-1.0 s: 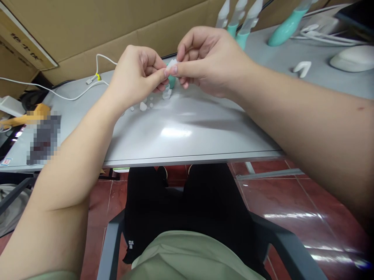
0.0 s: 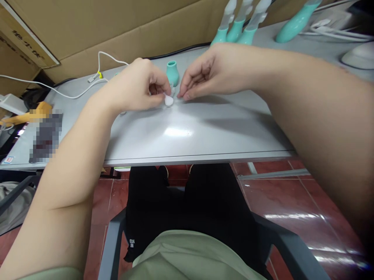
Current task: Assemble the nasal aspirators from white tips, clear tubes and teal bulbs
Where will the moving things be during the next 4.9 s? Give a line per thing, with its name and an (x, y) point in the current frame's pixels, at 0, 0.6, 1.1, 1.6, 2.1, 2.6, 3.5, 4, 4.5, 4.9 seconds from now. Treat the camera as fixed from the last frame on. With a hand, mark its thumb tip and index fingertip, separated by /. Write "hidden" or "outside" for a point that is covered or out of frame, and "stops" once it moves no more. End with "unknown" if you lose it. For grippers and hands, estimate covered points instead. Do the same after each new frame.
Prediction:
white cone tip: (169, 100) (170, 100) (170, 100) (170, 100) (170, 100) (169, 99) (173, 68) (175, 66) (175, 62) (174, 68)
left hand: (161, 101)/(169, 104) (170, 98)/(172, 99) (210, 58)/(193, 57) outside/(81, 3) (178, 77)/(163, 71) (168, 100)/(169, 103) (169, 78)/(159, 77) (173, 77)/(161, 76) (175, 78)/(174, 65) (172, 77)/(174, 73)
right hand: (186, 100)/(178, 98) (184, 103)/(180, 100) (189, 73)/(189, 76) outside/(213, 31) (183, 82)/(181, 85) (184, 101)/(181, 102) (173, 71)/(177, 62) (175, 66)/(183, 62) (175, 57)/(181, 55) (168, 63)/(181, 60)

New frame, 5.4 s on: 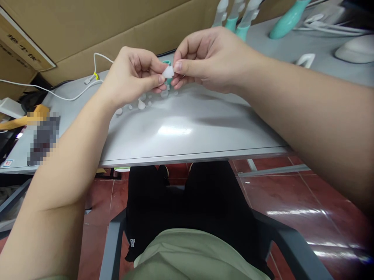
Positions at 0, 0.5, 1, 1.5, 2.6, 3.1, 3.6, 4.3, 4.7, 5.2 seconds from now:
white cone tip: (168, 72) (169, 71) (163, 60) (165, 64) (170, 62) (169, 68) (169, 75) (174, 70) (166, 104) (168, 101)
left hand: (170, 82)/(170, 77) (169, 82)/(162, 79) (161, 73)/(155, 70) (167, 75)/(157, 71) (174, 76)/(168, 70) (185, 80)/(170, 72) (184, 84)/(163, 79) (183, 85)/(171, 74) (163, 108)/(166, 106) (164, 91)/(169, 87)
right hand: (158, 71)/(174, 66) (159, 66)/(172, 62) (165, 62)/(169, 58) (169, 62)/(172, 62) (171, 56)/(175, 55) (162, 67)/(174, 64) (163, 76)/(174, 72) (163, 63)/(180, 60) (177, 89)/(175, 91) (181, 94)/(175, 95)

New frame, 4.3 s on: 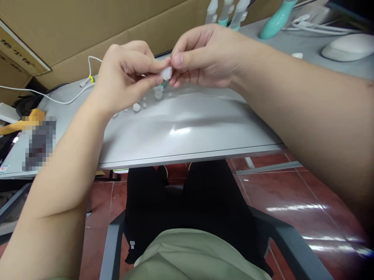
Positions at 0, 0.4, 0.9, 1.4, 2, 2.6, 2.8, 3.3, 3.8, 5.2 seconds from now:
white cone tip: (166, 73) (160, 105) (162, 102) stops
clear tube: (158, 93) (158, 93) (158, 93) (160, 86) (161, 76) (161, 76) (163, 78) (167, 77) (168, 76) (161, 69)
left hand: (175, 87)/(164, 76) (158, 110)/(161, 107) (158, 93)/(163, 89) (165, 88)/(158, 90) (170, 79)/(162, 79) (176, 79)/(159, 80) (177, 78)/(160, 80) (177, 75)/(160, 80) (170, 74)/(161, 77) (157, 76)/(157, 75)
right hand: (156, 65)/(172, 63) (171, 90)/(169, 92) (176, 95)/(170, 96) (165, 84)/(165, 80) (161, 73)/(164, 67) (157, 78)/(166, 69) (156, 80)/(167, 71) (154, 76)/(169, 67) (151, 78)/(167, 68) (163, 80)/(157, 65)

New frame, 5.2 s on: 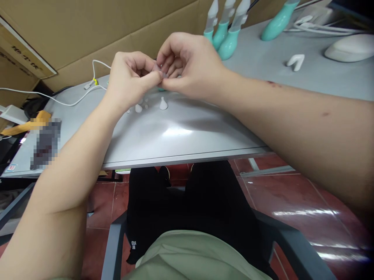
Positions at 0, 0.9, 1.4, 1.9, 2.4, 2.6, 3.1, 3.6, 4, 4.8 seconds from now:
clear tube: (161, 72) (165, 87) (171, 70) (172, 60) (169, 56) (167, 60) (167, 72) (166, 77) (166, 78) (157, 70)
teal bulb: (161, 88) (159, 75) (161, 74) (152, 62) (149, 72) (147, 73) (149, 77) (150, 81) (150, 83) (140, 75)
left hand: (159, 78)/(159, 77) (158, 85)/(156, 78) (164, 82)/(161, 67) (157, 49)/(154, 40) (169, 77)/(155, 75) (171, 73)/(156, 77) (168, 81)/(153, 82) (168, 87)/(158, 88) (165, 90)/(154, 91) (170, 77)/(154, 79)
right hand: (164, 82)/(158, 69) (163, 93)/(161, 82) (161, 74)/(167, 62) (161, 57)/(169, 51) (157, 54)/(173, 43) (154, 64)/(170, 53) (162, 74)/(165, 68) (161, 88)/(164, 76) (169, 85)/(164, 77) (156, 94)/(162, 75)

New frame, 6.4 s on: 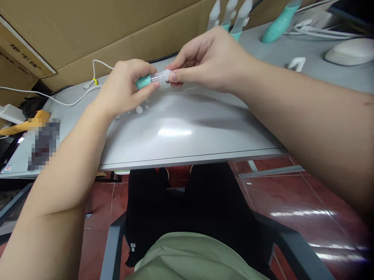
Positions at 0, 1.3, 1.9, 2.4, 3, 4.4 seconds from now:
white cone tip: (168, 76) (173, 49) (169, 43) (166, 40) stops
clear tube: (158, 78) (163, 65) (170, 59) stops
teal bulb: (143, 82) (152, 83) (170, 77) (170, 74) (171, 69) (171, 69)
white cone tip: (139, 110) (139, 110) (139, 110) (139, 110) (138, 109) (143, 73)
left hand: (162, 88)/(154, 89) (155, 70)/(158, 48) (154, 97)/(154, 82) (148, 92)/(137, 93) (136, 112)/(135, 111) (153, 89)/(151, 75)
right hand: (167, 83)/(165, 75) (166, 69)/(160, 65) (174, 64)/(177, 58) (148, 90)/(148, 87) (151, 109)/(146, 111) (148, 73)/(147, 68)

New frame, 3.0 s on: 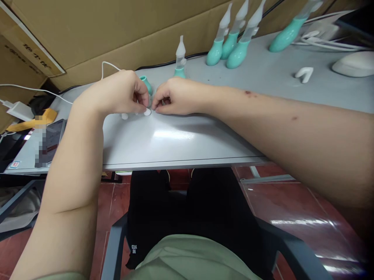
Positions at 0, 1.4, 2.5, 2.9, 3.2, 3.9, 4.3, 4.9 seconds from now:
white cone tip: (147, 111) (154, 77) (154, 80) (156, 82) (157, 82) (152, 104) (152, 110) (151, 110)
left hand: (145, 114)/(143, 113) (163, 93)/(162, 79) (156, 88)/(150, 87) (162, 89)/(149, 92) (167, 90)/(150, 93) (146, 108)/(149, 107) (148, 114)/(148, 110) (148, 102)/(143, 100)
right hand: (158, 112)/(154, 113) (157, 77)/(159, 72) (156, 77)/(159, 74) (155, 79)/(161, 76) (153, 78)/(161, 75) (159, 99)/(155, 101) (158, 104)/(155, 105) (153, 98)/(156, 97)

